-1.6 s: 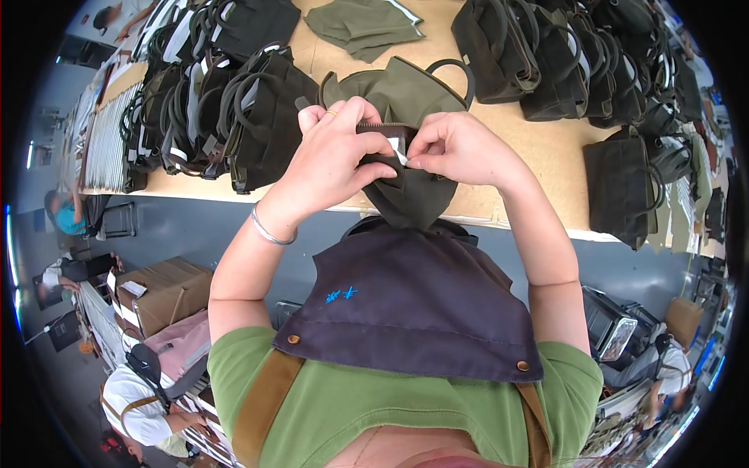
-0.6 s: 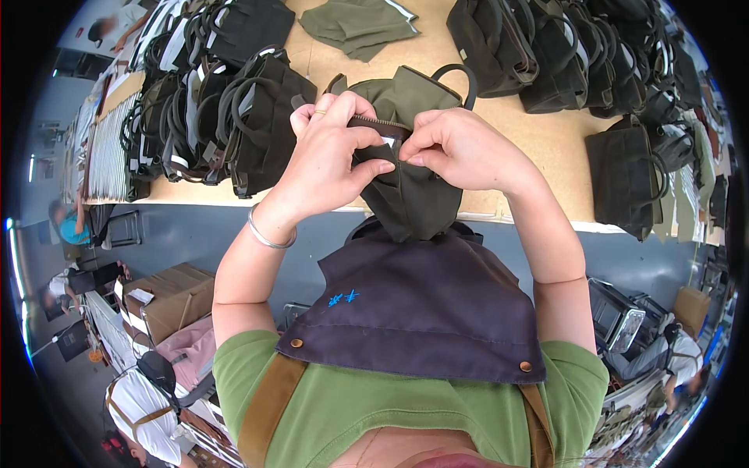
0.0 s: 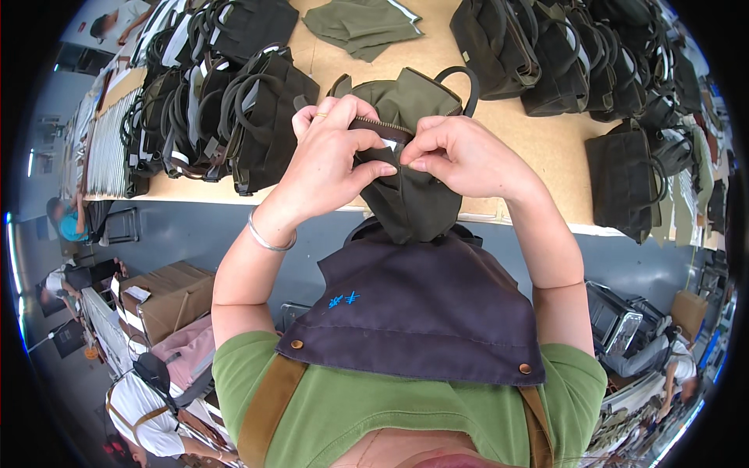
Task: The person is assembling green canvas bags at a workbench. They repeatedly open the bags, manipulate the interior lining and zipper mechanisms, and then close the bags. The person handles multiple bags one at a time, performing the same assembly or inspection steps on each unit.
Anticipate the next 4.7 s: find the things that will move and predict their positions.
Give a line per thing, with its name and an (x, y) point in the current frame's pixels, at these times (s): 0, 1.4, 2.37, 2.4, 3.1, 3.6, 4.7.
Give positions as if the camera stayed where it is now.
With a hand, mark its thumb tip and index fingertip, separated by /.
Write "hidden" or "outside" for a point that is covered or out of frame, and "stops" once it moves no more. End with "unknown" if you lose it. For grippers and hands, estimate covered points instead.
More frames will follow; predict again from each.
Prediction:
left hand: (382, 174)/(376, 153) (375, 164)/(374, 152) (394, 150)/(382, 146) (394, 149)/(382, 147) (395, 149)/(383, 147) (400, 147)/(385, 146) (387, 157)/(388, 153)
right hand: (418, 166)/(406, 162) (412, 145)/(412, 143) (424, 145)/(417, 136) (425, 145)/(417, 136) (428, 143)/(422, 134) (427, 146)/(422, 140) (401, 182)/(408, 170)

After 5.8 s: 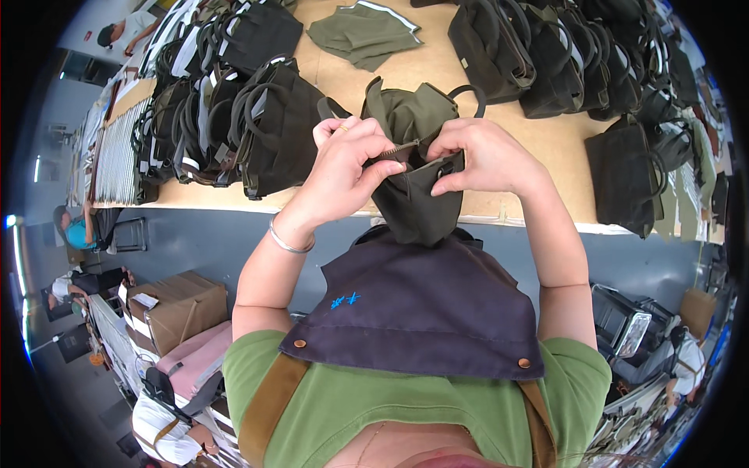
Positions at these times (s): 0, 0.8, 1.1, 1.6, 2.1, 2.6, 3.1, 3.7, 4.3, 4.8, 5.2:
dark green canvas bag with olive lining: (414, 168) (411, 167) (413, 168) (405, 173) (399, 173) (403, 174) (408, 175) (394, 128) (499, 164) (591, 175) (573, 172)
left hand: (394, 167)/(391, 166) (404, 180)/(409, 162) (414, 180)/(417, 169) (402, 160)/(404, 151) (396, 147)/(395, 139) (406, 149)/(401, 145) (400, 169)/(401, 159) (330, 151)/(318, 141) (450, 201)/(457, 181) outside (199, 380)/(200, 375)
right hand: (440, 191)/(438, 159) (444, 178)/(437, 165) (444, 165)/(440, 161) (444, 154)/(431, 151) (434, 145)/(421, 139) (419, 144)/(425, 145) (418, 152)/(428, 158) (496, 135)/(513, 115) (528, 146)/(532, 122) (625, 185)/(650, 172) (432, 128)/(417, 96)

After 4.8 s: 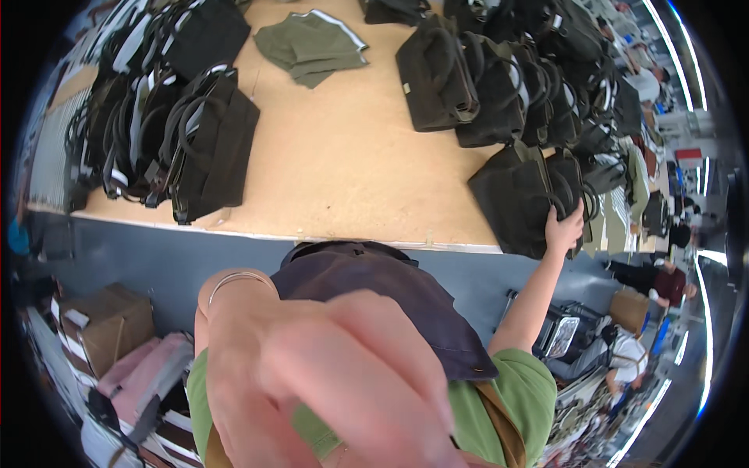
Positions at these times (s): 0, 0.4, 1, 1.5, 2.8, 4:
dark green canvas bag with olive lining: (521, 201) (507, 207) (507, 207) (507, 207) (507, 207) hidden
dark green canvas bag with white interior: (213, 146) (213, 146) (230, 163) (354, 166) (361, 168) (355, 163)
left hand: outside outside outside (314, 181)/(288, 153) (326, 160)/(324, 145) (317, 174)/(327, 168)
right hand: (555, 211)/(581, 200) (369, 158)/(359, 124) (278, 70)/(281, 94) (452, 115)/(439, 149) (377, 185)/(374, 171) (378, 178)/(380, 172)

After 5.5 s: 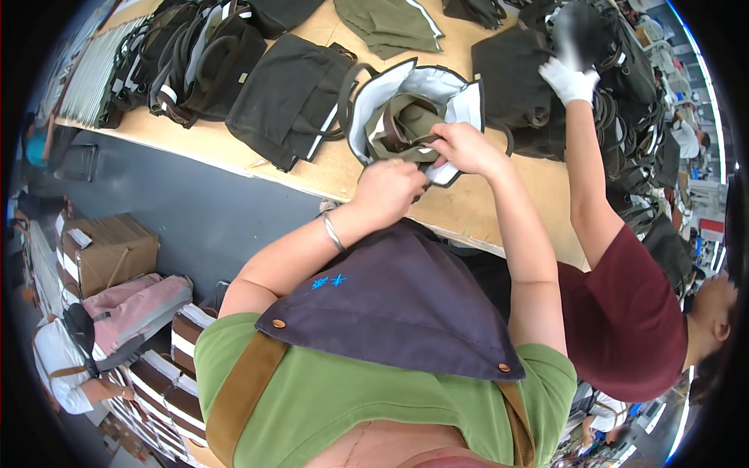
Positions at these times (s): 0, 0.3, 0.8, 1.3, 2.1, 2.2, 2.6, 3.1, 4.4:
dark green canvas bag with white interior: (414, 131) (407, 175) (400, 171) (394, 173) (399, 172) (398, 172) (400, 172) (401, 171) (392, 174)
left hand: (417, 192)/(420, 182) (424, 165)/(427, 150) (424, 162)/(415, 149) (423, 163)/(411, 155) (424, 162)/(414, 156) (424, 163)/(414, 156) (430, 165)/(417, 158) (433, 166)/(417, 160) (417, 155)/(415, 142)
right hand: (430, 144)/(433, 145) (436, 141)/(433, 141) (444, 142)/(434, 144) (446, 148)/(436, 149) (455, 154)/(443, 150) (454, 162)/(442, 154) (457, 162)/(443, 155) (455, 137)/(446, 153) (438, 164)/(432, 147)

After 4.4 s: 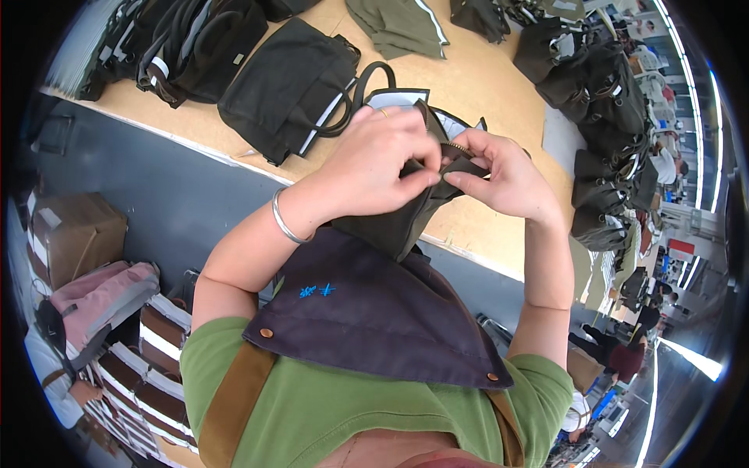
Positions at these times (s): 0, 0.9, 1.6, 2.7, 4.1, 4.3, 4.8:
dark green canvas bag with white interior: (404, 185) (406, 181) (405, 181) (410, 178) (408, 178) (410, 177) (430, 148)
left hand: (433, 170)/(432, 156) (454, 147)/(449, 149) (459, 140)/(454, 146) (446, 173)/(443, 163) (357, 145)/(388, 132) (359, 148)/(388, 130) (434, 176)/(446, 155)
right hand: (449, 180)/(445, 163) (463, 160)/(470, 154) (460, 157)/(469, 157) (466, 158)/(483, 142) (453, 172)/(459, 137) (457, 168)/(465, 140) (475, 199)/(465, 188)

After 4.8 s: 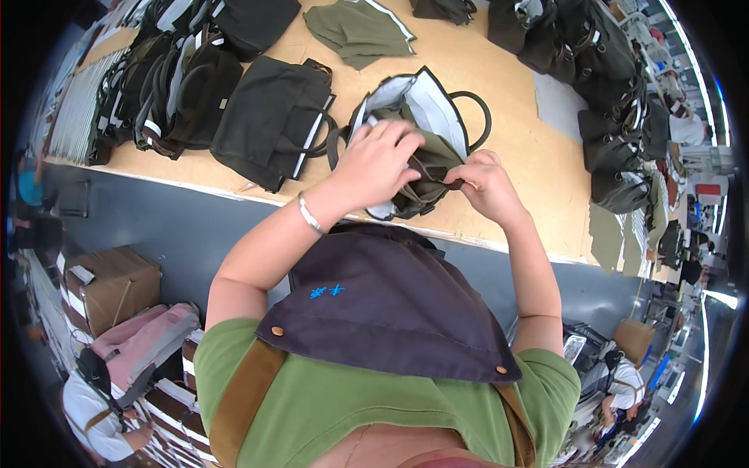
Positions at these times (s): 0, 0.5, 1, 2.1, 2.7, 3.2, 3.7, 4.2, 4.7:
dark green canvas bag with white interior: (407, 145) (414, 142) (407, 142) (409, 169) stops
left hand: (415, 172)/(421, 148) (396, 169)/(405, 158) (386, 212)/(390, 207) (390, 165)/(387, 148) (390, 166)/(386, 150) (388, 167)/(382, 151) (384, 170)/(381, 154) (388, 173)/(386, 157) (393, 175)/(389, 160)
right hand: (467, 185)/(454, 177) (413, 193)/(415, 185) (410, 185)/(406, 183) (417, 168)/(412, 162) (420, 173)/(414, 167) (416, 172)/(411, 169) (416, 178)/(408, 172) (418, 183)/(410, 179) (423, 167)/(424, 149)

